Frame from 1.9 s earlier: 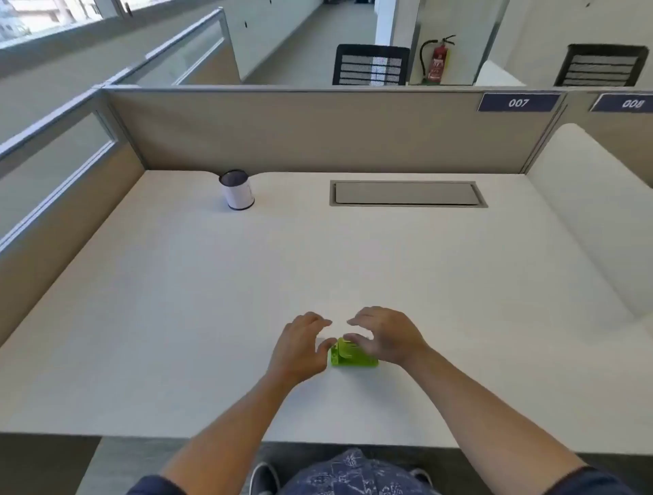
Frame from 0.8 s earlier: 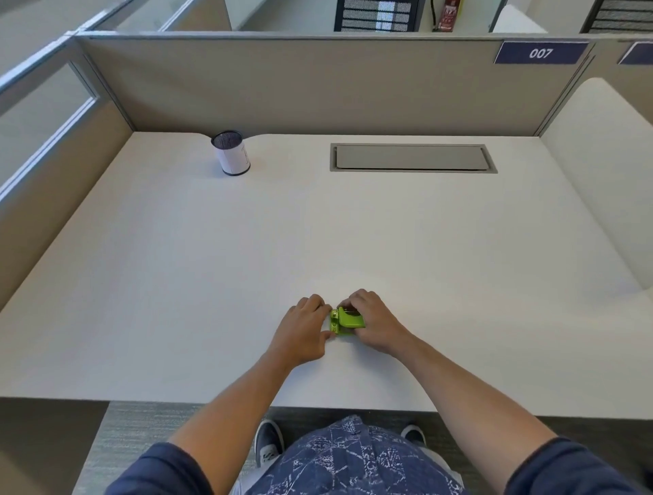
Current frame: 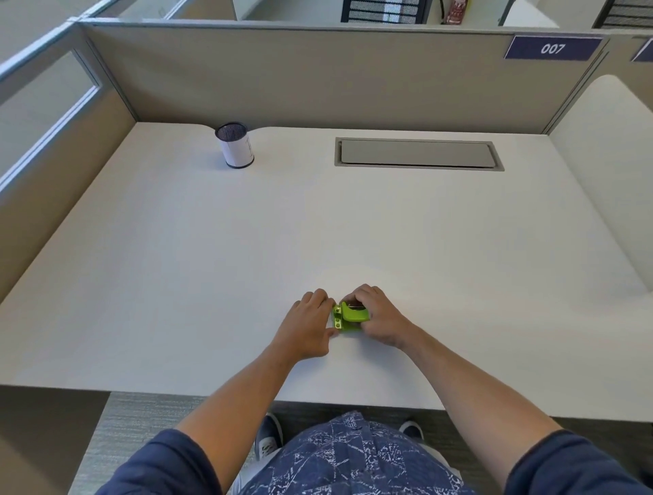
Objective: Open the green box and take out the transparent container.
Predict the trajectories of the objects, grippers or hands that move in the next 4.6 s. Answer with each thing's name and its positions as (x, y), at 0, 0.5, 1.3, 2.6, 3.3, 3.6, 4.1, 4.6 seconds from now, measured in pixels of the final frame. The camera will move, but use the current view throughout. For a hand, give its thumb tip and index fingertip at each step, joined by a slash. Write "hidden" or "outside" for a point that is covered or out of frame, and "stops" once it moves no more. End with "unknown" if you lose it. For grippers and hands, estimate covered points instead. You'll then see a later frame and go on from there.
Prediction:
left hand: (339, 332)/(333, 306) (340, 331)/(335, 305) (343, 330)/(334, 304) (333, 311)/(344, 307) (333, 308)/(336, 307) (333, 307)/(335, 306) (333, 307)/(336, 304) (364, 325)/(358, 294)
right hand: (365, 322)/(346, 306) (366, 324)/(346, 308) (369, 324)/(347, 307) (375, 329)/(351, 310) (377, 327)/(350, 306) (377, 327)/(352, 304) (377, 326)/(351, 302) (359, 320)/(359, 299)

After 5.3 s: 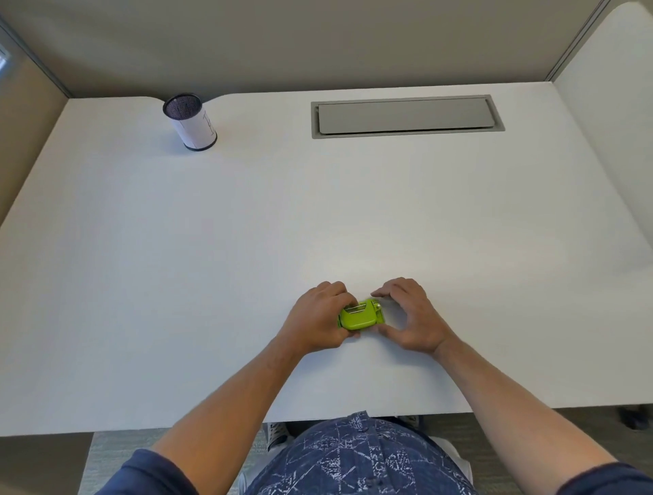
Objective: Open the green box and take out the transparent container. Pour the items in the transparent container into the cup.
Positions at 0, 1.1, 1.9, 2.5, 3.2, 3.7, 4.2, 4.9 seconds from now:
green plastic hole punch (green box): (360, 315) (364, 316) (367, 313) (370, 310) (378, 316) (383, 315) (410, 299) (434, 296)
left hand: (361, 332)/(355, 304) (354, 325)/(355, 299) (358, 322)/(360, 297) (363, 318)/(365, 293) (363, 305)/(375, 302) (372, 306)/(383, 293) (371, 332)/(365, 286) (356, 332)/(359, 297)
right hand: (371, 326)/(373, 297) (377, 330)/(375, 298) (378, 329)/(375, 297) (366, 322)/(368, 298) (380, 325)/(384, 310) (390, 317)/(393, 305) (425, 318)/(433, 309) (442, 308)/(453, 303)

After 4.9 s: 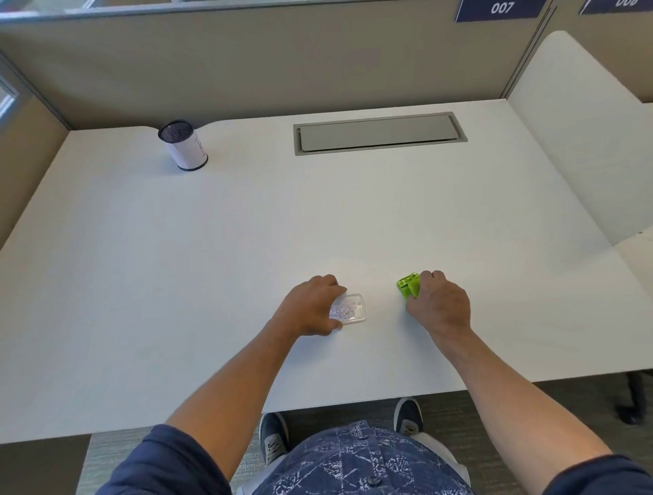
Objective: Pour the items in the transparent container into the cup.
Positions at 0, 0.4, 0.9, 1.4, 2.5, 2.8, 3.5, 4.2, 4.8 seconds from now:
transparent plastic tray: (347, 309) (347, 310) (345, 301) (330, 273) (260, 195) (241, 177) (191, 124) (175, 123) (166, 128)
left hand: (340, 323)/(342, 291) (340, 321)/(346, 290) (340, 313)/(345, 282) (322, 285)/(328, 253) (216, 187)/(195, 180) (209, 173)/(176, 164) (203, 147)/(154, 131) (196, 138)/(161, 125) (194, 139)/(166, 126)
right hand: (419, 298)/(429, 292) (418, 303)/(433, 280) (366, 279)/(374, 273) (347, 264)/(344, 276) (279, 192)/(275, 198) (257, 172)/(254, 178) (212, 119)/(212, 126) (186, 109)/(190, 117) (175, 120)/(178, 125)

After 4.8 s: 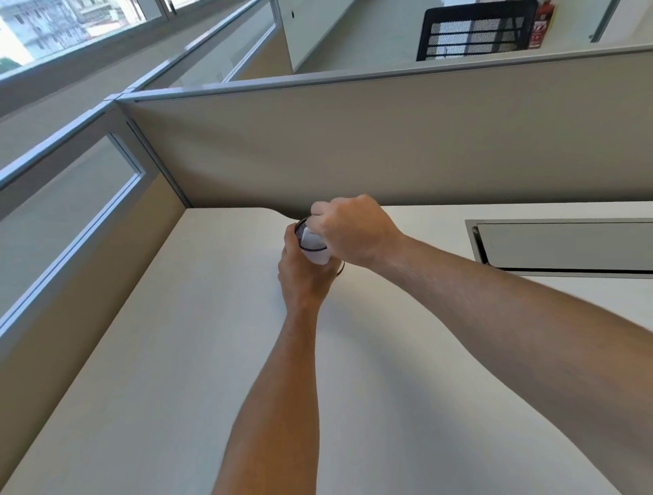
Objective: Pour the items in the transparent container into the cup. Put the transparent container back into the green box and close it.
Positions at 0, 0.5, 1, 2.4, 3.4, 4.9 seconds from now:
transparent plastic tray: (313, 238) (318, 238) (319, 236) (554, 486) outside outside
left hand: (342, 247)/(306, 226) (341, 248)/(308, 226) (340, 250)/(309, 226) outside/(519, 423) outside outside
right hand: (329, 228)/(330, 233) (343, 225)/(339, 234) (360, 230)/(351, 238) (607, 469)/(595, 475) outside outside

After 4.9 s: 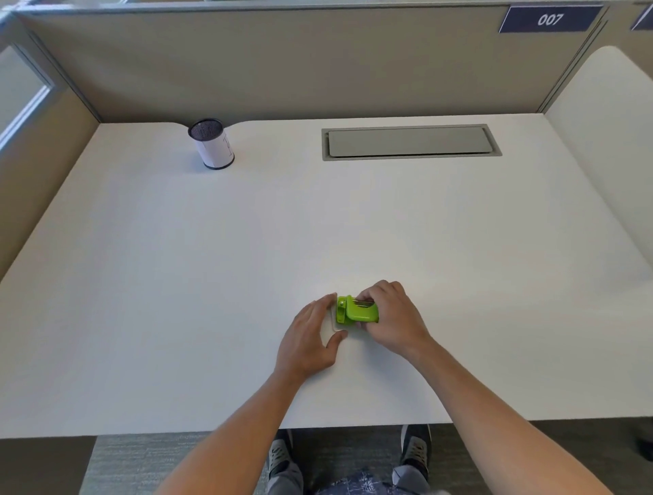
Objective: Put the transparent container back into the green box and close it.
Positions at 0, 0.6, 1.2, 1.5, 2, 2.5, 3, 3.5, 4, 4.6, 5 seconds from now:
left hand: (344, 333)/(334, 295) (343, 332)/(333, 297) (343, 333)/(334, 301) (342, 332)/(334, 300) (344, 330)/(333, 298) (338, 333)/(333, 300) (340, 333)/(332, 303) (340, 333)/(333, 307) stops
right hand: (357, 322)/(359, 300) (362, 326)/(353, 306) (355, 322)/(349, 305) (372, 315)/(347, 300) (371, 318)/(349, 304) (360, 321)/(345, 304) (352, 320)/(342, 303) (363, 323)/(352, 300) (372, 326)/(369, 310) (372, 322)/(375, 312) (373, 323)/(376, 308)

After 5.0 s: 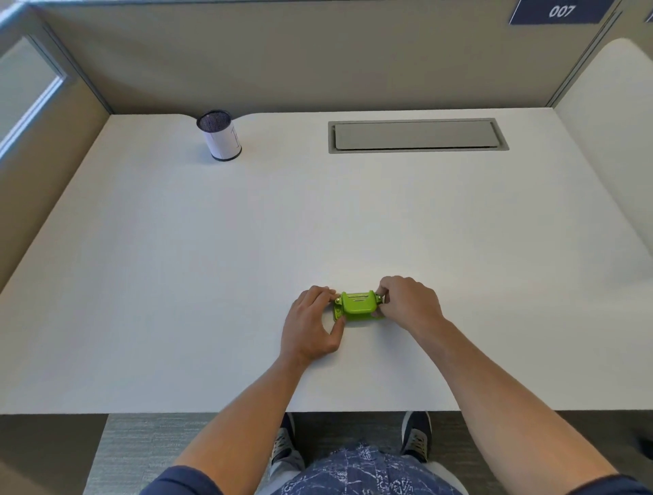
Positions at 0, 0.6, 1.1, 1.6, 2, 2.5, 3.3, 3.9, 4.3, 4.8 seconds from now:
left hand: (343, 319)/(336, 300) (329, 310)/(338, 298) (332, 310)/(338, 299) (333, 310)/(339, 296) (341, 322)/(342, 296) (336, 315)/(347, 303) (331, 308)/(341, 294) (335, 304)/(339, 300) (337, 298)/(343, 293) (333, 305)/(342, 295)
right hand: (376, 313)/(379, 299) (375, 316)/(379, 303) (387, 314)/(390, 305) (387, 313)/(391, 309) (379, 324)/(379, 298) (382, 329)/(384, 308) (384, 307)/(381, 295) (382, 307)/(380, 299) (385, 301)/(377, 294) (385, 304)/(377, 291)

